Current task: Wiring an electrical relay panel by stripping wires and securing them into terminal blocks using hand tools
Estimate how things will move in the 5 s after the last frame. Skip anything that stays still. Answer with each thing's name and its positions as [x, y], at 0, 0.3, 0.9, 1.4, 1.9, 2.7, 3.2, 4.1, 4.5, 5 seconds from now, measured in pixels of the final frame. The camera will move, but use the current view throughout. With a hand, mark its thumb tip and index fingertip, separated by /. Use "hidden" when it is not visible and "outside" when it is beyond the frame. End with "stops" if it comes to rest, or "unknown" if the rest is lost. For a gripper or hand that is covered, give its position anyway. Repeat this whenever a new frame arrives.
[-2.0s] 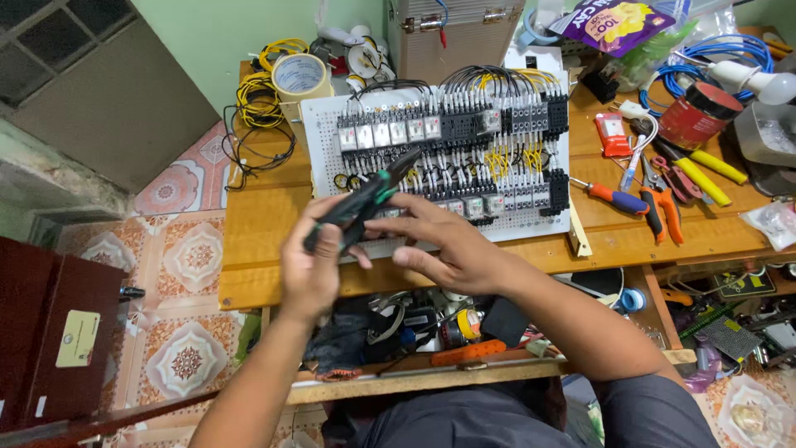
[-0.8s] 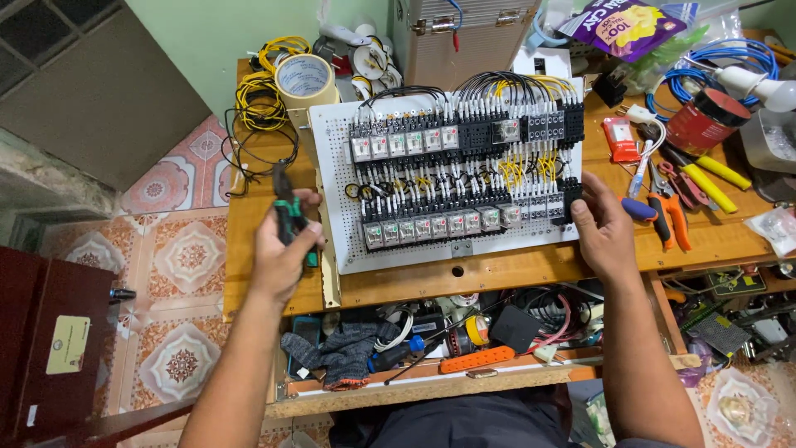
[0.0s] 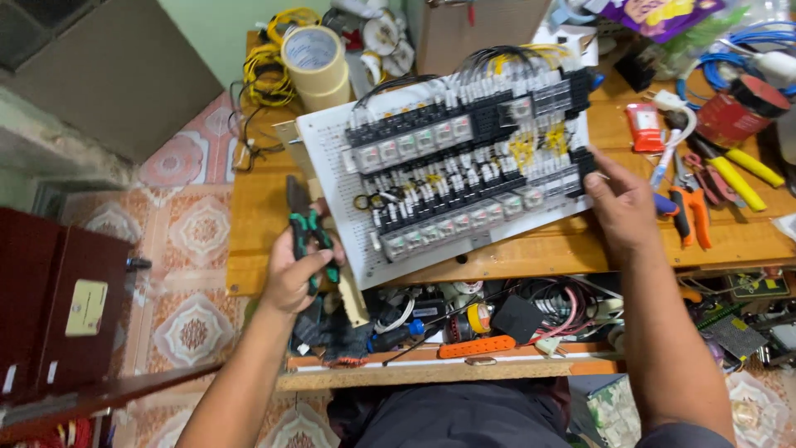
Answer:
green and black handled pliers: [307, 230] [329, 256] [270, 209] [253, 199] [249, 198] [252, 194] [250, 191] [258, 191] [266, 197] [259, 193]
white perforated relay panel: [453, 172] [463, 184] [474, 172] [451, 185] [450, 186] [461, 178] [451, 178] [448, 186] stops
left hand: [330, 252]/[324, 210] [351, 274]/[348, 262] [253, 229]/[262, 180] [250, 221]/[255, 201] [245, 219]/[234, 232] [251, 213]/[248, 218] [242, 212]/[236, 217] [246, 226]/[243, 192] [262, 231]/[245, 189] [216, 195]/[229, 183]
right hand: [586, 179]/[589, 151] [602, 176]/[600, 150] [604, 176]/[605, 154] [596, 179]/[597, 155] stops

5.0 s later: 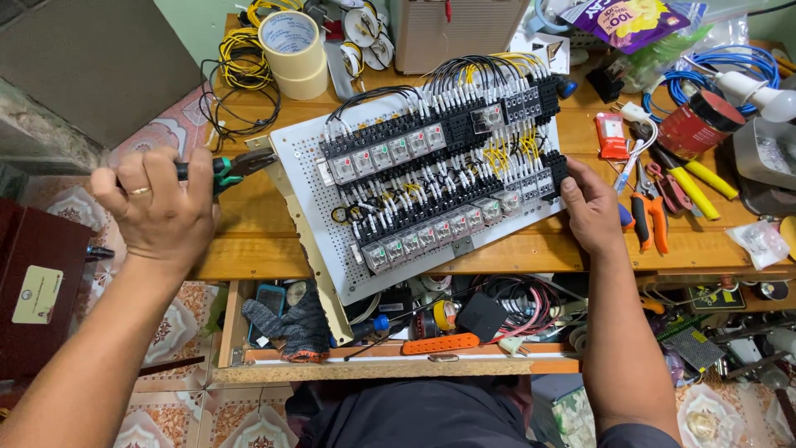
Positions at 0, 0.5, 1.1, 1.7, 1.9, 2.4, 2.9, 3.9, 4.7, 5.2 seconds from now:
green and black handled pliers: [224, 171] [203, 194] [205, 180] [272, 178] [275, 177] [292, 194] [223, 241] [207, 177] stops
left hand: [176, 168]/[191, 157] [206, 237]/[194, 194] [240, 187]/[230, 190] [266, 176]/[263, 146] [267, 170]/[266, 145] [277, 172]/[285, 160] [249, 238]/[229, 219] [121, 183]/[136, 155] [123, 174]/[126, 156] [136, 181]/[140, 165]
right hand: [565, 182]/[564, 158] [565, 178]/[568, 154] [284, 167]/[271, 128] [286, 160]/[284, 140] [285, 160]/[285, 142] [284, 161]/[286, 149] [239, 234]/[243, 216] [236, 122]/[234, 125] [243, 135]/[242, 141] [242, 150]/[247, 149]

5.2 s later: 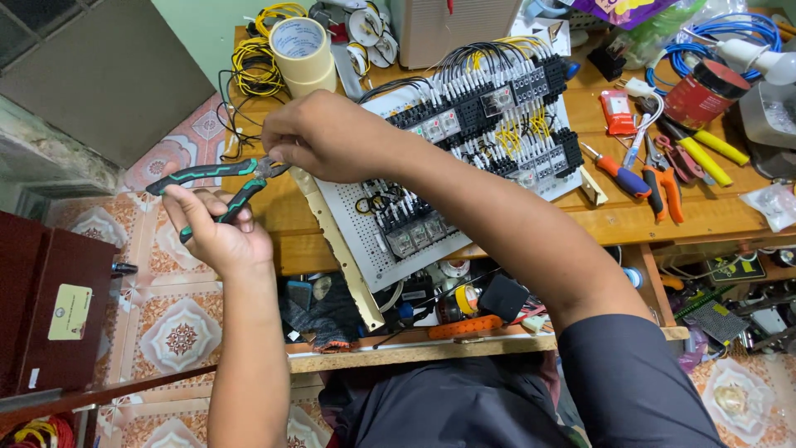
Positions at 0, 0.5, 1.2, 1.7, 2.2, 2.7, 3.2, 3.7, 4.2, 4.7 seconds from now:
green and black handled pliers: [236, 177] [229, 184] [229, 183] [233, 179] [228, 185] [210, 188] [227, 176] [229, 192] [206, 193] [199, 211]
left hand: [171, 192]/[173, 177] [201, 194]/[181, 172] [204, 195]/[176, 173] [211, 196]/[182, 162] [217, 198]/[216, 184] [171, 183]/[196, 173] [183, 159]/[191, 163] [214, 209]/[182, 190] [224, 212]/[140, 177] [152, 209]/[173, 193]
right hand: [272, 153]/[277, 152] [247, 162]/[245, 154] [253, 152]/[260, 154] [263, 144]/[262, 147] [249, 152]/[254, 153] [214, 179]/[230, 169] [225, 150]/[209, 123] [222, 170]/[235, 154] [253, 209]/[205, 165] [220, 192]/[223, 188]

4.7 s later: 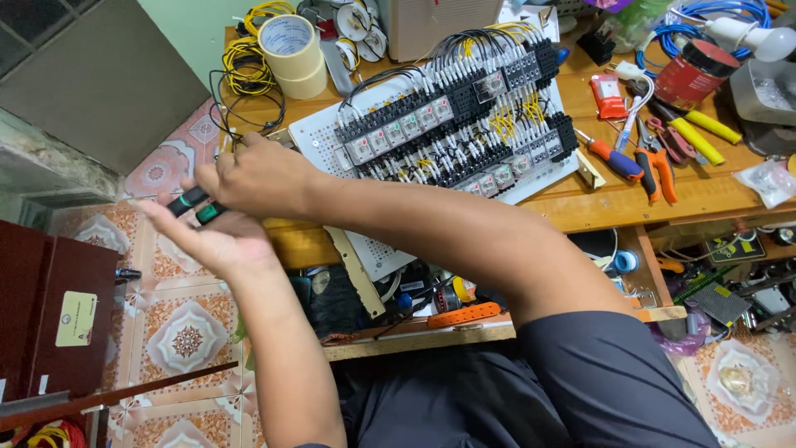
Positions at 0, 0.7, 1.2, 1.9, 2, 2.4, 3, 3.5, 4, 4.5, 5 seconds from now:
green and black handled pliers: [197, 203] [210, 184] [201, 203] [215, 177] [214, 181] [221, 207] [211, 188] [213, 203] [226, 184] [214, 191] [226, 198]
left hand: [151, 202]/[171, 187] [205, 212]/[152, 164] [160, 205]/[172, 189] [216, 189]/[149, 169] [203, 193]/[155, 177] [199, 191]/[175, 191] [198, 190]/[158, 177] [194, 183]/[215, 178] [213, 202]/[167, 173] [177, 199]/[195, 189] [208, 191]/[193, 187]
right hand: [216, 183]/[220, 179] [251, 215]/[238, 165] [222, 178]/[217, 172] [266, 196]/[228, 158] [255, 179]/[227, 157] [234, 174]/[217, 170] [260, 194]/[222, 159] [228, 178]/[224, 173] [263, 201]/[248, 162] [243, 165]/[230, 161] [250, 176]/[242, 170]

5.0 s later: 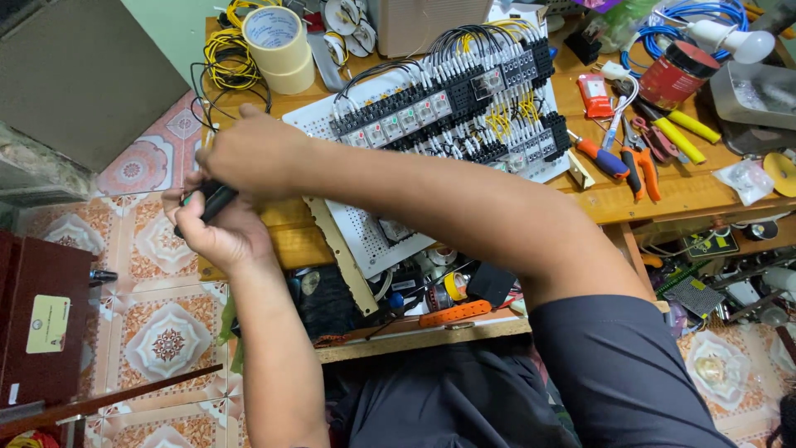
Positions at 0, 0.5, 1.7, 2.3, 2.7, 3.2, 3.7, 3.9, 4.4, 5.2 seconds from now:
green and black handled pliers: [211, 200] [213, 185] [292, 58] [382, 129] [246, 199] [187, 169] [202, 162] [194, 166] [195, 172] [185, 187]
left hand: [192, 193]/[176, 189] [204, 199]/[162, 188] [268, 151]/[263, 133] [286, 141]/[283, 130] [194, 196]/[175, 169] [153, 191]/[149, 194] [170, 179]/[168, 177] [148, 178]/[167, 180] [139, 169]/[172, 176] [153, 188]/[156, 179]
right hand: [237, 177]/[228, 171] [246, 201]/[234, 164] [302, 104]/[320, 56] [382, 163]/[396, 148] [276, 217]/[262, 180] [209, 180]/[203, 160] [230, 165]/[229, 145] [232, 166]/[224, 151] [228, 173]/[225, 153] [211, 193]/[220, 167]

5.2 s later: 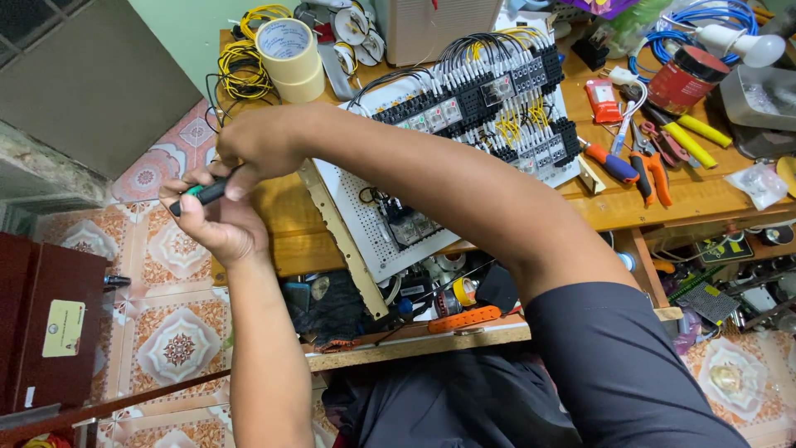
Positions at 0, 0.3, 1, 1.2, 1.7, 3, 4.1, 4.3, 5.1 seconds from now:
green and black handled pliers: [208, 193] [228, 187] [216, 188] [214, 190] [220, 200] [218, 199] [236, 187] [236, 190] [203, 109]
left hand: [178, 194]/[180, 186] [210, 211]/[174, 183] [151, 198]/[164, 185] [162, 205]/[155, 189] [182, 182]/[203, 188] [169, 189]/[198, 196] [217, 205]/[176, 186] [202, 188]/[189, 185] [294, 171]/[276, 148]
right hand: [232, 199]/[240, 174] [258, 211]/[245, 170] [226, 164]/[219, 157] [232, 167]/[238, 163] [244, 170]/[245, 169] [236, 165]/[228, 166] [274, 199]/[260, 164] [274, 183]/[244, 158] [264, 144]/[231, 107]

